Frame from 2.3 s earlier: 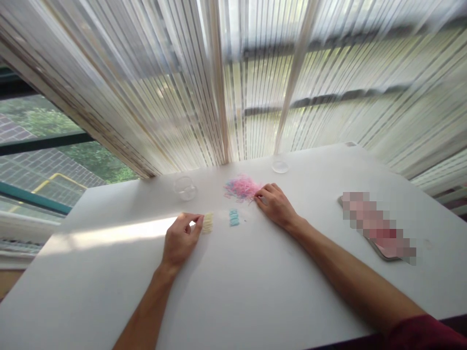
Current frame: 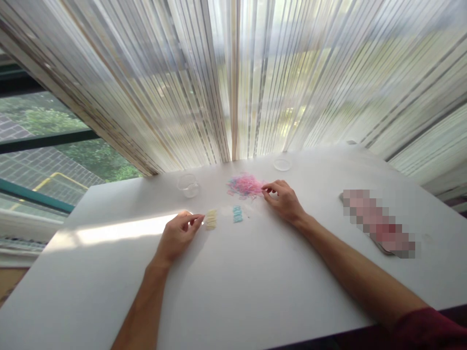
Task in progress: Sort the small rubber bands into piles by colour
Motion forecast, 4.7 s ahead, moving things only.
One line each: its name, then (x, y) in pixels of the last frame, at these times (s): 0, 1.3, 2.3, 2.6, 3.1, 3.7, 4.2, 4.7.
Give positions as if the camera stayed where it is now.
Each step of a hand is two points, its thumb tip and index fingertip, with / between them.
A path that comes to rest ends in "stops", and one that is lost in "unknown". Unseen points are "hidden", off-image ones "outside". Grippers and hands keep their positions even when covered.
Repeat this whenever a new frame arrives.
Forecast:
small yellow rubber band: hidden hidden (235, 222) (233, 225) (232, 227) (209, 221) (207, 218) hidden
left hand: (202, 220)/(204, 219) (201, 219)/(203, 219) (228, 231)/(230, 221) (227, 231)/(230, 223) (225, 229)/(228, 227) (204, 224)/(206, 223) (202, 221)/(204, 218) (200, 218)/(202, 216)
right hand: (264, 191)/(261, 191) (262, 195)/(260, 193) (239, 223)/(238, 226) (237, 226)/(236, 227) (236, 228)/(235, 228) (265, 189)/(262, 189) (265, 189)/(261, 187) (256, 190)/(255, 189)

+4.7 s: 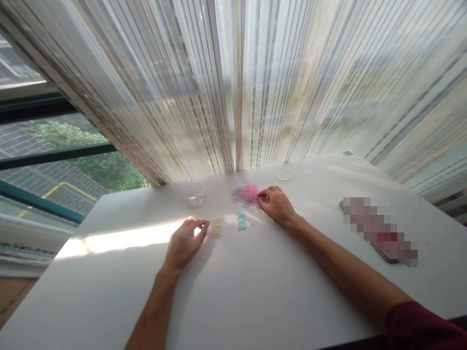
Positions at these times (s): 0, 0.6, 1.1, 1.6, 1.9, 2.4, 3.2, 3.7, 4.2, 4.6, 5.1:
small yellow rubber band: hidden hidden (250, 205) (233, 227) (214, 230) (216, 235) hidden hidden hidden hidden hidden
small yellow rubber band: hidden hidden hidden hidden hidden hidden hidden hidden hidden (260, 188) (235, 217)
left hand: (206, 226)/(208, 224) (207, 226)/(208, 224) (218, 229)/(220, 224) (225, 232)/(227, 228) (210, 232)/(212, 230) (212, 237)/(212, 238) (207, 226)/(207, 227) (207, 226)/(206, 227) (209, 227)/(209, 229) (209, 226)/(209, 229) (227, 232)/(226, 223)
right hand: (259, 198)/(258, 197) (263, 196)/(261, 197) (254, 205)/(252, 207) (239, 227)/(236, 228) (258, 198)/(255, 200) (263, 192)/(260, 194) (257, 193)/(256, 192) (261, 193)/(259, 193) (258, 192)/(256, 192) (262, 189)/(259, 189) (239, 219)/(236, 218)

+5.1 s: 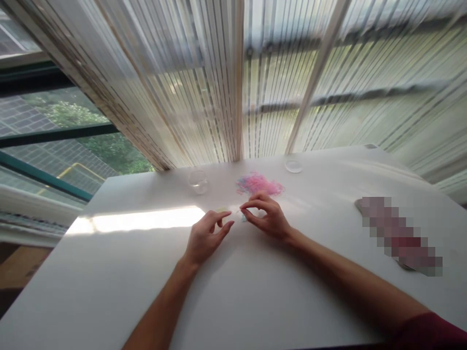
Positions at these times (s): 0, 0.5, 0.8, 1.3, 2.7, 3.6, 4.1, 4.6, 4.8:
small yellow rubber band: (239, 209) (219, 219) (218, 224) (219, 225) hidden hidden hidden hidden hidden
small yellow rubber band: hidden hidden hidden hidden hidden (246, 207) (226, 222) (218, 226) (218, 225)
left hand: (230, 223)/(230, 214) (215, 221)/(217, 220) (212, 227)/(214, 226) (214, 228)/(216, 227) (215, 221)/(217, 219) (228, 224)/(228, 215) (222, 226)/(225, 223) (214, 227)/(215, 226) (213, 227)/(215, 225)
right hand: (244, 211)/(240, 210) (252, 202)/(248, 203) (267, 186)/(264, 187) (271, 183)/(267, 182) (266, 192)/(263, 191) (250, 207)/(248, 210) (245, 216)/(243, 217) (259, 195)/(258, 199) (260, 194)/(259, 197)

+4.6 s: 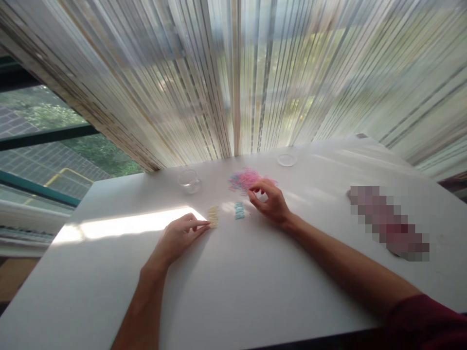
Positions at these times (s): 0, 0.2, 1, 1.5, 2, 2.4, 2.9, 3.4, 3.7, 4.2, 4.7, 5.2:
small yellow rubber band: hidden hidden hidden hidden hidden (265, 177) (246, 192) (218, 215) (213, 220) (210, 216) hidden hidden
left hand: (206, 227)/(209, 225) (206, 226)/(208, 224) (201, 218)/(203, 217) (201, 218)/(202, 218) (201, 217)/(203, 218) (209, 220)/(210, 221) (220, 222)/(222, 216) (212, 222)/(216, 216) (207, 224)/(210, 220) (205, 220)/(208, 215) stops
right hand: (250, 192)/(250, 195) (251, 190)/(250, 193) (265, 186)/(261, 184) (270, 181)/(269, 181) (270, 180)/(269, 181) (267, 177)/(267, 178) (247, 192)/(247, 194) (232, 214)/(231, 215) (257, 183)/(256, 185) (268, 176)/(265, 176) (261, 183)/(258, 182) (260, 184)/(258, 182)

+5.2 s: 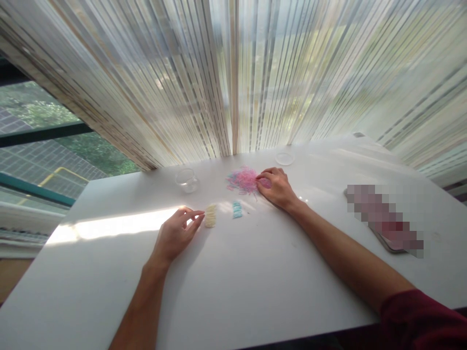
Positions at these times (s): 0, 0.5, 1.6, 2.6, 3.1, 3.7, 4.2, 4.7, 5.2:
small yellow rubber band: hidden hidden hidden (255, 179) (253, 178) (215, 205) (207, 226) (209, 227) (211, 226)
left hand: (202, 217)/(203, 214) (201, 217)/(203, 214) (200, 216)/(203, 215) (250, 180)/(249, 179) (251, 179)/(250, 179) (213, 208)/(213, 207) (204, 229)/(205, 228) (206, 230)/(208, 228) (207, 228)/(204, 228)

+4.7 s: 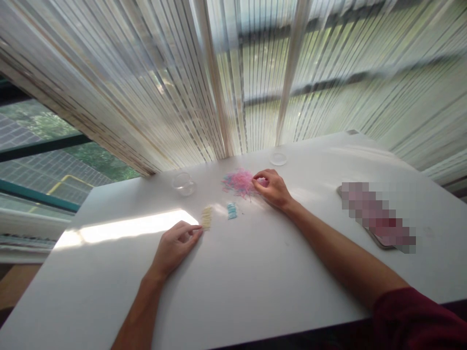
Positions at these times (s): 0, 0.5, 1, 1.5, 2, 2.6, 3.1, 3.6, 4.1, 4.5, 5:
small yellow rubber band: hidden hidden hidden hidden (253, 178) (252, 174) (253, 175) (210, 209) (204, 228) stops
left hand: (201, 232)/(203, 229) (202, 229)/(199, 230) (200, 228)/(200, 230) (198, 227)/(199, 230) (239, 186)/(240, 179) (248, 173)/(249, 172) (249, 178)/(249, 177) (208, 212)/(209, 209) (201, 232)/(203, 228) stops
right hand: (253, 181)/(252, 182) (256, 179)/(254, 178) (253, 188)/(249, 187) (255, 179)/(254, 180) (255, 178)/(254, 180) (255, 178)/(254, 179) (255, 178)/(253, 179) (252, 184)/(251, 185) (254, 179)/(252, 180) (255, 177)/(254, 178) (259, 168)/(258, 170)

